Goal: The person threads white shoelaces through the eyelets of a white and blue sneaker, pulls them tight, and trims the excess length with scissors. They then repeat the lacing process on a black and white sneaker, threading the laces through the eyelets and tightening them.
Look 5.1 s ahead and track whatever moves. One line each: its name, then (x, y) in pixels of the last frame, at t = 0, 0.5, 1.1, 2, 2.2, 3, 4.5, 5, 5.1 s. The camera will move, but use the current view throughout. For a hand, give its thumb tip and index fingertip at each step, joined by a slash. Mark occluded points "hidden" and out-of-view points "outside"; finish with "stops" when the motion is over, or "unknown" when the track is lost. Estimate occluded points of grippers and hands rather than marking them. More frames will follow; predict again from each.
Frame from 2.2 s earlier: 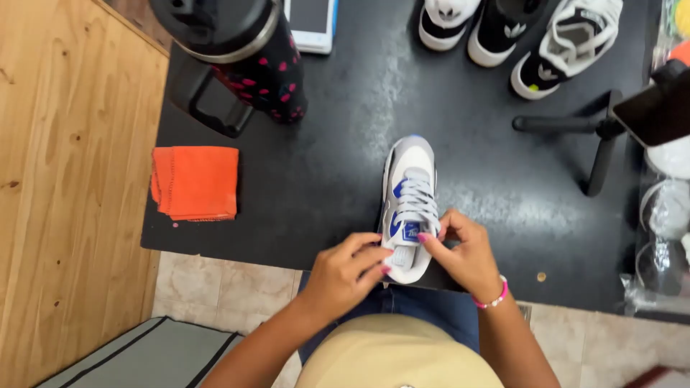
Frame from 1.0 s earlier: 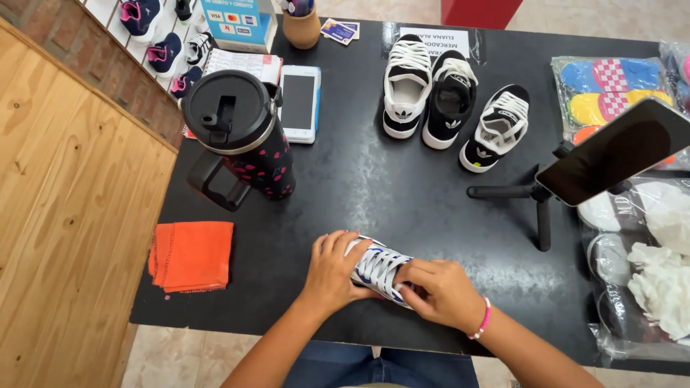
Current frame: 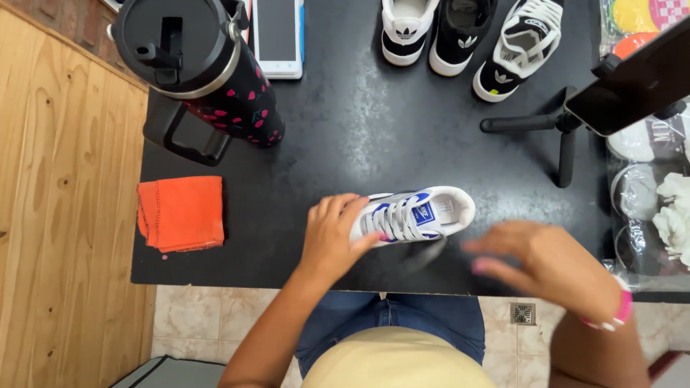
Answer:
white and blue sneaker: (408, 217) (388, 222) (393, 223) (395, 220) (394, 219) (412, 216) (404, 230) (400, 228) (399, 227)
white shoelace: (397, 221) (390, 223) (393, 222) (393, 219) (375, 200) (367, 263) (371, 180) (392, 185) (391, 185)
left hand: (380, 238)/(367, 201) (417, 194)/(395, 201) (413, 183)/(384, 196) (416, 180)/(395, 194) (316, 131)/(321, 156) (416, 231)/(409, 222) (442, 237)/(419, 236) (442, 250)/(427, 251) (442, 252)/(428, 252)
right hand: (473, 268)/(470, 255) (419, 216)/(424, 206) (421, 224)/(423, 202) (422, 223)/(424, 199) (423, 219)/(426, 201) (431, 221)/(427, 217) (462, 235)/(457, 229) (428, 258)/(445, 246) (426, 257)/(441, 238)

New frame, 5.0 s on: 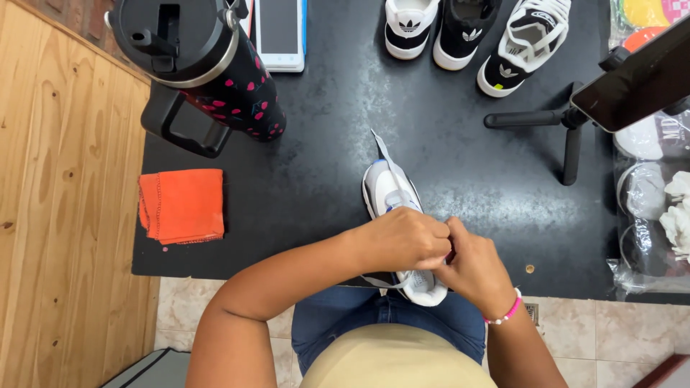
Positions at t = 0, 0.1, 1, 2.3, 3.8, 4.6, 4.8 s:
white and blue sneaker: (402, 226) (401, 226) (406, 206) (412, 211) stops
white shoelace: (395, 183) (393, 183) (354, 183) (429, 211) (432, 218) (422, 225) (424, 223)
left hand: (444, 250)/(429, 250) (444, 251)/(430, 251) (457, 214)/(433, 215) (422, 229)/(423, 223) (438, 204)/(442, 188) (440, 213)/(445, 181) (441, 211)/(444, 177)
right hand: (430, 257)/(448, 246) (428, 257)/(443, 238) (426, 174)/(434, 158) (398, 242)/(436, 177) (464, 208)/(465, 211) (439, 199)/(444, 205) (453, 203)/(464, 221)

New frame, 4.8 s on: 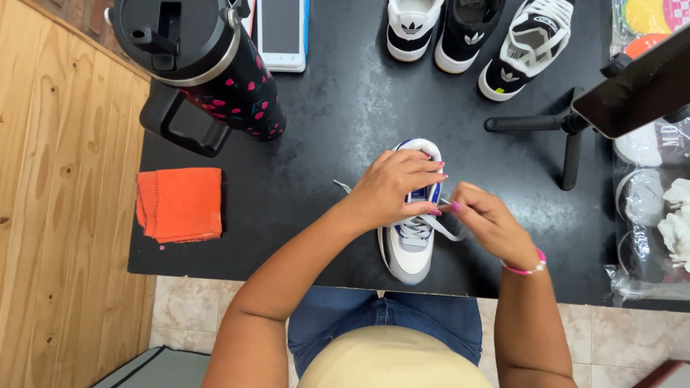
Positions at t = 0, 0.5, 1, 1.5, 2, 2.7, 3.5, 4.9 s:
white shoelace: (423, 223) (414, 222) (414, 237) (421, 213) (423, 209) (422, 216) (416, 222) (408, 225)
left hand: (440, 211)/(443, 177) (395, 241)/(383, 218) (406, 253)/(394, 266) (391, 220)/(397, 214) (413, 213)/(414, 206) (404, 221)/(402, 229) (403, 222)/(401, 228) (399, 206)/(395, 215)
right hand: (452, 203)/(462, 221) (452, 245)/(463, 214) (427, 263)/(433, 267) (474, 108)/(436, 114) (452, 181)/(464, 158) (403, 229)/(406, 195) stops

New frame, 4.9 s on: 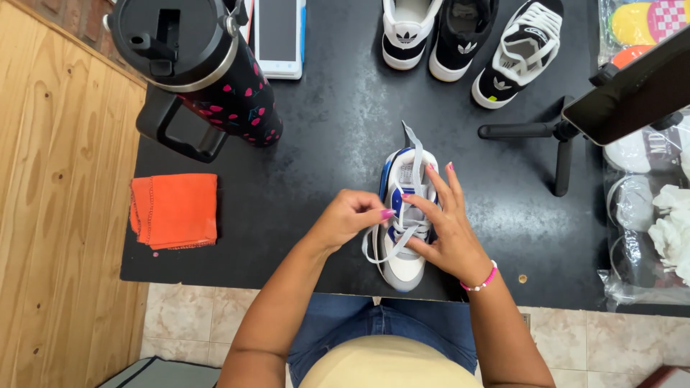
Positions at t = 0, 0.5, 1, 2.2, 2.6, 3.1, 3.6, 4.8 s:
white shoelace: (403, 232) (397, 232) (415, 232) (414, 230) (421, 233) (420, 236) stops
left hand: (394, 212)/(390, 221) (378, 195)/(356, 194) (434, 201)/(428, 199) (424, 196)/(432, 195) (416, 192)/(438, 199) stops
right hand: (398, 240)/(402, 198) (398, 248)/(407, 196) (432, 219)/(435, 213) (431, 216)/(435, 225) (433, 251)/(438, 258) (434, 221)/(440, 230) (447, 228)/(450, 221) (431, 219)/(441, 228)

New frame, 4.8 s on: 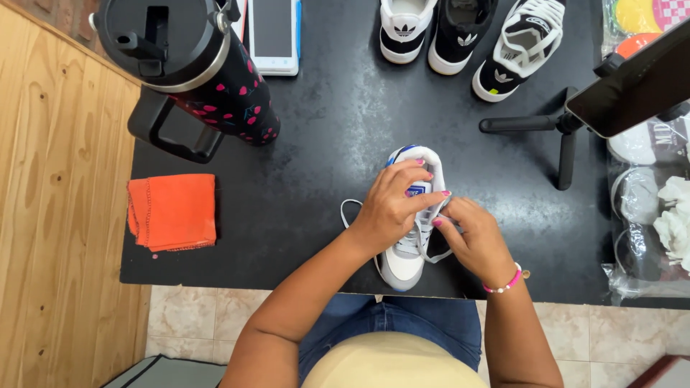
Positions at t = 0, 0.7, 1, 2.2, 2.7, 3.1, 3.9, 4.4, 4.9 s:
white and blue sneaker: (410, 220) (412, 219) (412, 219) (412, 219) (409, 219) (411, 218) (414, 206) stops
white shoelace: (420, 237) (414, 234) (409, 236) (420, 219) (415, 228) (409, 234) (415, 218) (414, 225) (412, 219)
left hand: (419, 190)/(442, 198) (375, 210)/(376, 199) (389, 248)/(381, 245) (392, 231)/(387, 235) (407, 224)/(391, 234) (400, 236)/(388, 248) (411, 200)/(401, 213) (407, 229)/(393, 241) (401, 201)/(392, 214)
right hand: (434, 218)/(444, 226) (480, 236)/(481, 245) (420, 273)/(435, 279) (451, 97)/(447, 70) (403, 252)/(404, 208) (399, 244)/(396, 207) (395, 237)/(405, 187) (401, 231)/(405, 182) (394, 234)/(405, 182)

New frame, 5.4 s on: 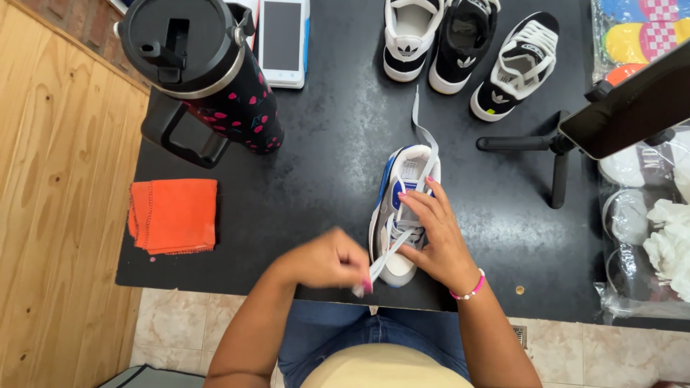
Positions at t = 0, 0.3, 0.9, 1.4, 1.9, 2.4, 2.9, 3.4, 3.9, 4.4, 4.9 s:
white shoelace: (396, 241) (398, 237) (372, 266) (408, 235) (407, 237) (408, 235) (407, 234) (408, 235) (413, 240) (414, 240) (425, 240)
left hand: (374, 275)/(365, 278) (396, 216)/(382, 224) (338, 227)/(328, 232) (410, 206)/(412, 200) (433, 200)/(419, 194) (428, 198)/(419, 191) (425, 201)/(418, 195) (415, 201)/(431, 198) (420, 201)/(436, 199) (422, 201)/(441, 199) (409, 199)/(445, 197)
right hand: (387, 245)/(398, 195) (387, 245)/(398, 195) (390, 248)/(400, 198) (422, 228)/(423, 216) (420, 223)/(425, 223) (423, 238)/(429, 239) (412, 244)/(423, 235) (419, 244)/(431, 241) (434, 250)/(436, 236) (434, 239)/(437, 245) (443, 234)/(441, 237)

